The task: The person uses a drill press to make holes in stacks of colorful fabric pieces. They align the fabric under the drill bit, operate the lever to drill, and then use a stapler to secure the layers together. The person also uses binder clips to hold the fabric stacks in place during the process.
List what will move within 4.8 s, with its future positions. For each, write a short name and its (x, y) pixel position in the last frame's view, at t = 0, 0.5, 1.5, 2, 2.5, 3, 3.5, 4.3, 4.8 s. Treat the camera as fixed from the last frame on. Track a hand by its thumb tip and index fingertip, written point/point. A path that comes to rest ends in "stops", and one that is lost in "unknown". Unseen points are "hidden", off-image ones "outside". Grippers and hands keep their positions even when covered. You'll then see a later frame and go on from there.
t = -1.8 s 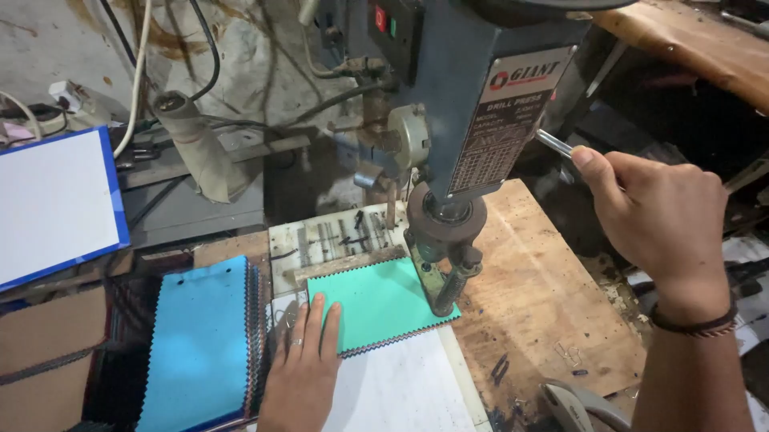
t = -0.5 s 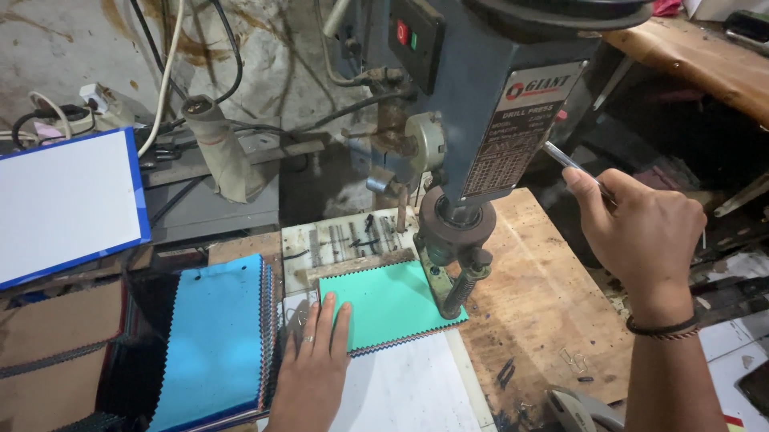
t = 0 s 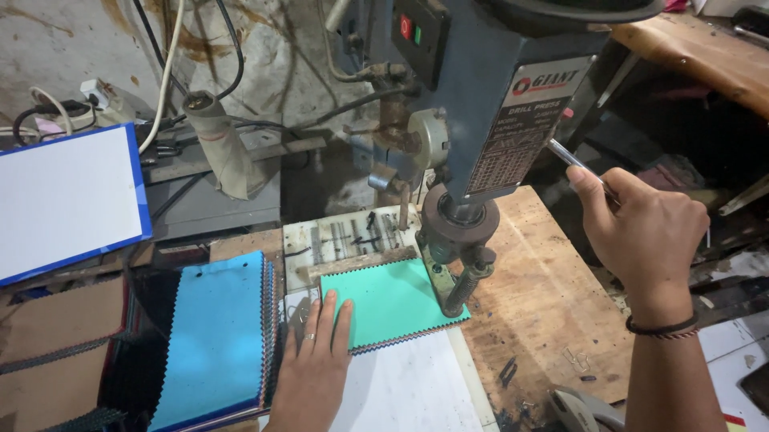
drill press lever with red knobs: (565, 155) (564, 156) (566, 160) (563, 162) (565, 168) (564, 170) (565, 171) (561, 175) (560, 176)
right hand: (578, 171)/(615, 216) (577, 171)/(612, 216) (574, 173)/(608, 224) (573, 174)/(616, 225) (565, 187)/(603, 223) (565, 182)/(594, 227) (565, 179)/(591, 227) (560, 180)/(579, 226) (553, 179)/(572, 224)

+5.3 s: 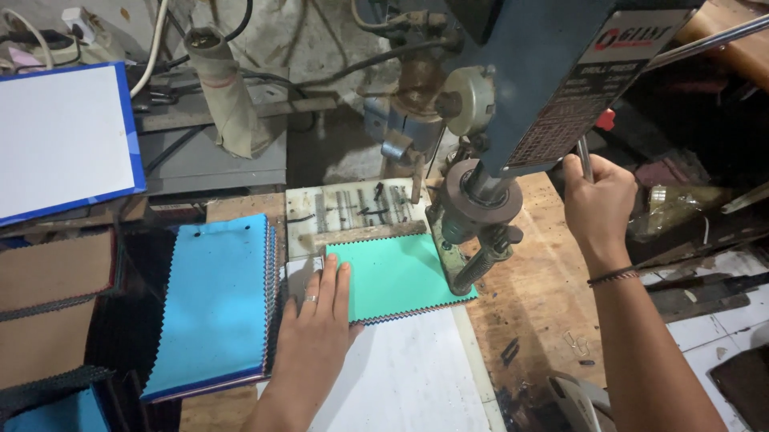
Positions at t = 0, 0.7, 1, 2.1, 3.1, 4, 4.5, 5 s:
drill press lever with red knobs: (585, 157) (580, 159) (578, 159) (574, 161) (570, 160) (563, 163) (608, 154) (582, 95)
left hand: (361, 327)/(343, 264) (361, 328)/(343, 265) (361, 327)/(343, 265) (362, 327)/(344, 265) (362, 325)/(344, 263) (363, 325)/(344, 263) (358, 326)/(348, 265) (346, 304)/(355, 271)
right hand: (573, 159)/(594, 196) (566, 167)/(587, 193) (567, 167)/(584, 189) (567, 175)/(574, 189) (558, 164)/(577, 177) (545, 152)/(559, 160) (612, 169)/(633, 202) (601, 69)/(615, 47)

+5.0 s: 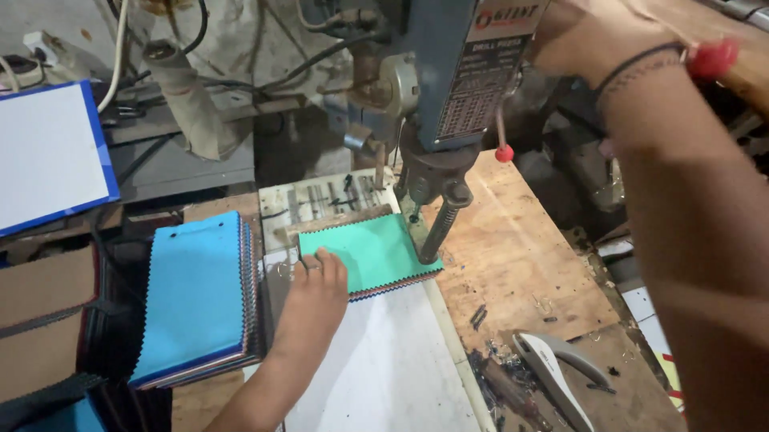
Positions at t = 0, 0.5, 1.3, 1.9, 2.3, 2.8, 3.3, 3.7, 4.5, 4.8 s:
green and blue fabric swatch stack: (367, 254) (377, 305) (383, 409) (407, 413) (410, 417) (402, 418) (404, 420) (404, 422) (359, 392) (378, 395)
screwdriver with brown handle: (517, 396) (517, 396) (504, 398) (494, 399) (481, 417) (552, 401) hidden hidden hidden hidden
left hand: (326, 288)/(332, 257) (355, 350)/(342, 324) (420, 367)/(385, 355) (422, 363)/(402, 342) (427, 370)/(407, 350) (420, 360)/(404, 345) (422, 364)/(405, 344) outside/(380, 347) outside outside
right hand: (530, 50)/(542, 29) (553, 243)/(536, 230) (566, 416)/(577, 348) outside/(535, 416) outside/(481, 399) (527, 408)/(519, 349) (431, 365)/(415, 326) (438, 373)/(418, 332) (414, 336)/(416, 328) (446, 332)/(425, 305)

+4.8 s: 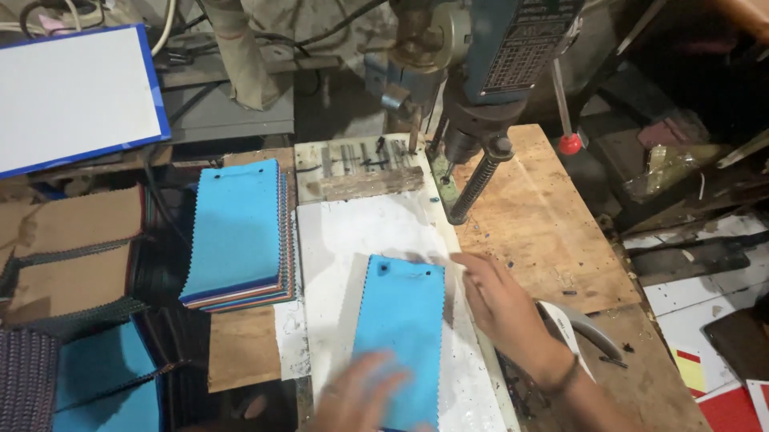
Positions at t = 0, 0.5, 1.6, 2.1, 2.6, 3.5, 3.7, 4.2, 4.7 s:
green and blue fabric swatch stack: (399, 338) (410, 338) (415, 335) (412, 338) (412, 345) (261, 235) (210, 207) (226, 220) (231, 212)
left hand: (416, 411)/(401, 371) (383, 388)/(360, 345) (459, 361)/(444, 307) (365, 368)/(354, 345) (390, 361)/(371, 335) (180, 248)/(201, 229) (145, 205)/(170, 204) (166, 226)/(178, 229) (182, 227)/(178, 226)
right hand: (469, 288)/(451, 261) (466, 345)/(463, 298) unknown

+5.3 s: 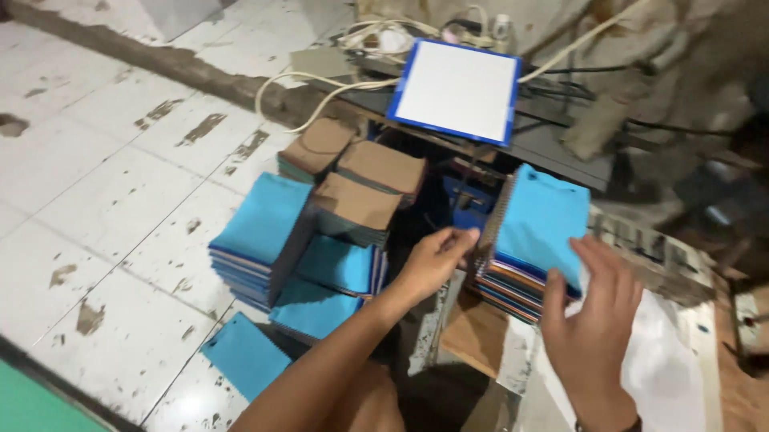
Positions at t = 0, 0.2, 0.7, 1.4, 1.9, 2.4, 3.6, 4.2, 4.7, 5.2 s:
tan fabric swatch stack: (356, 202) (356, 202) (343, 198) (347, 207) (354, 198) (483, 326) outside outside outside outside
left hand: (474, 237)/(474, 245) (398, 248)/(401, 243) (339, 221)/(329, 213) (351, 218)/(336, 211) (367, 205)/(357, 205) (468, 353)/(449, 321) outside outside unknown
right hand: (552, 275)/(568, 247) (419, 259)/(415, 240) (329, 205)/(320, 196) (341, 202)/(318, 188) (363, 194)/(359, 184) (546, 284)/(533, 266) outside outside outside outside

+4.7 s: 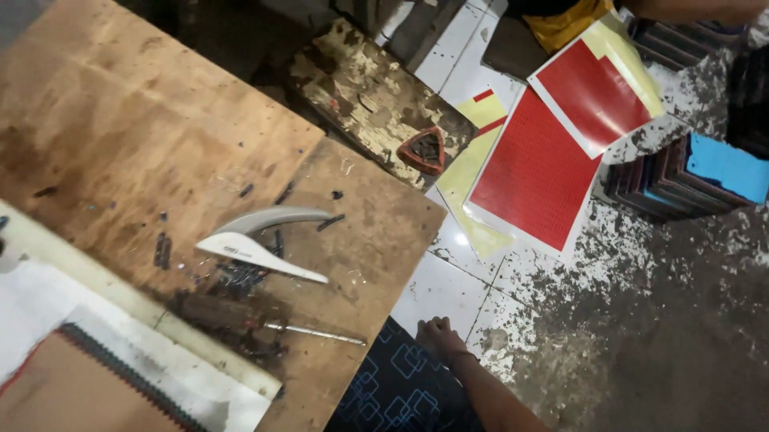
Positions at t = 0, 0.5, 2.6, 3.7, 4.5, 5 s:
tan fabric swatch stack: (112, 429) (114, 431) (130, 411) (130, 411) (129, 408) (140, 405)
black binder clip: hidden (487, 224) (76, 288) stops
right hand: (426, 347)/(419, 321) (466, 231)/(477, 211) unknown

